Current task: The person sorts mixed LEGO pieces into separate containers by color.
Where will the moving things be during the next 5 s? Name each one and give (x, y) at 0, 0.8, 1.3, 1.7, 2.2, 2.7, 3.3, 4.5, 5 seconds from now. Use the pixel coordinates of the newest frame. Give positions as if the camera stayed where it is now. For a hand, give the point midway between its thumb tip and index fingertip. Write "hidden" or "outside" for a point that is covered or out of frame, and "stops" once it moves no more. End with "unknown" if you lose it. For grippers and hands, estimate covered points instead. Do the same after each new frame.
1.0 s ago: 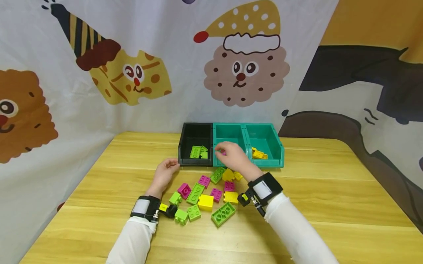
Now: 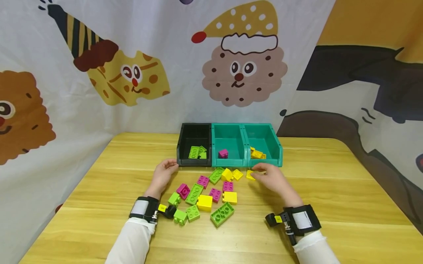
flat yellow square piece: (251, 175) (254, 182) (257, 170) (263, 150) (267, 152) (271, 154) stops
long green 2x4 brick: (222, 214) (222, 214) (222, 214) (222, 214) (222, 214) (222, 214) (221, 214) (221, 211) (205, 162)
right hand: (255, 172) (254, 186) (257, 171) (263, 151) (264, 153) (253, 158) (225, 205) (221, 212) (211, 167)

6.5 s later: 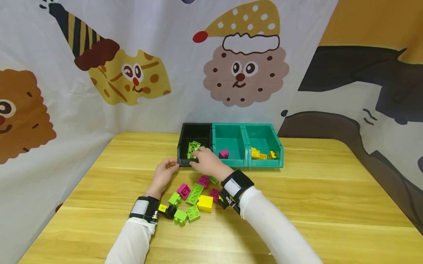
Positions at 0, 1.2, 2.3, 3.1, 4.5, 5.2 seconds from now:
yellow square brick: (229, 198) (229, 198) (230, 201) (253, 160) (260, 153) (261, 152)
right hand: (192, 160) (233, 184) (234, 207) (257, 165) (256, 153) (236, 181)

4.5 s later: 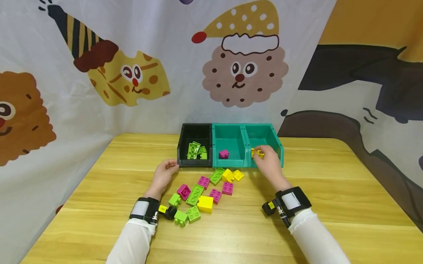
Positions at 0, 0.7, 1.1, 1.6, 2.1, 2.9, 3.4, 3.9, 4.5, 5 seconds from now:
flat yellow square piece: (238, 175) (236, 177) (246, 182) (246, 184) (247, 178) (267, 155) stops
right hand: (256, 153) (236, 181) (244, 186) (247, 187) (247, 178) (267, 155) (264, 152) (264, 151) (244, 170) (230, 185)

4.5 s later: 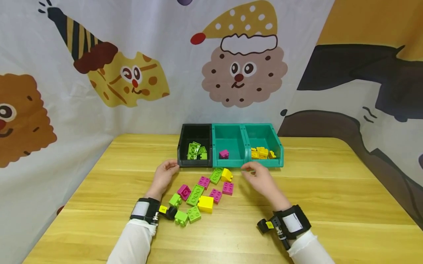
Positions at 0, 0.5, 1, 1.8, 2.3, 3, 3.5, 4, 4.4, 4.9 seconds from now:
magenta square brick: (228, 188) (228, 188) (228, 188) (232, 176) (232, 155) stops
right hand: (244, 171) (230, 185) (227, 190) (233, 177) (236, 155) (233, 158) (234, 153) (239, 167) (236, 173) (226, 175)

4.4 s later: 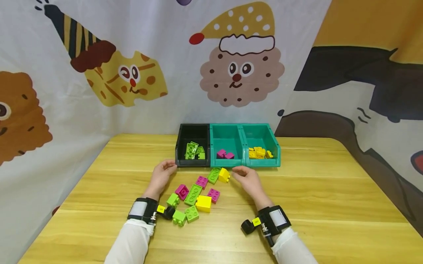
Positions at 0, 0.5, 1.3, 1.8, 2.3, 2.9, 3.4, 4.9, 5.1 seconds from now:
yellow rounded brick: (224, 175) (224, 174) (233, 171) (258, 149) (255, 146) (249, 138) stops
right hand: (234, 172) (224, 174) (234, 171) (260, 148) (259, 149) (258, 147) (245, 159) (213, 196) (214, 193)

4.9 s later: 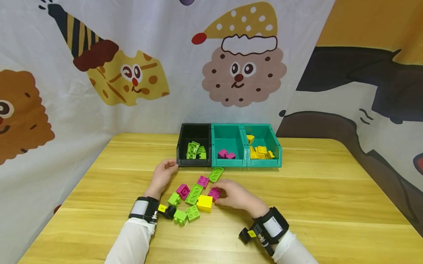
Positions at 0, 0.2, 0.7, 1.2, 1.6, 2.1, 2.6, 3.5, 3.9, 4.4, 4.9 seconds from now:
magenta square brick: (215, 194) (215, 192) (224, 155) (222, 151) (220, 149) (225, 147) stops
large yellow brick: (205, 203) (205, 203) (205, 203) (205, 203) (205, 203) (205, 203) (205, 203) (204, 201) (205, 203) (217, 180) (258, 144)
right hand: (214, 196) (215, 193) (225, 156) (221, 151) (220, 148) (225, 141) (223, 164) (202, 200) (201, 207) (218, 180) (262, 141)

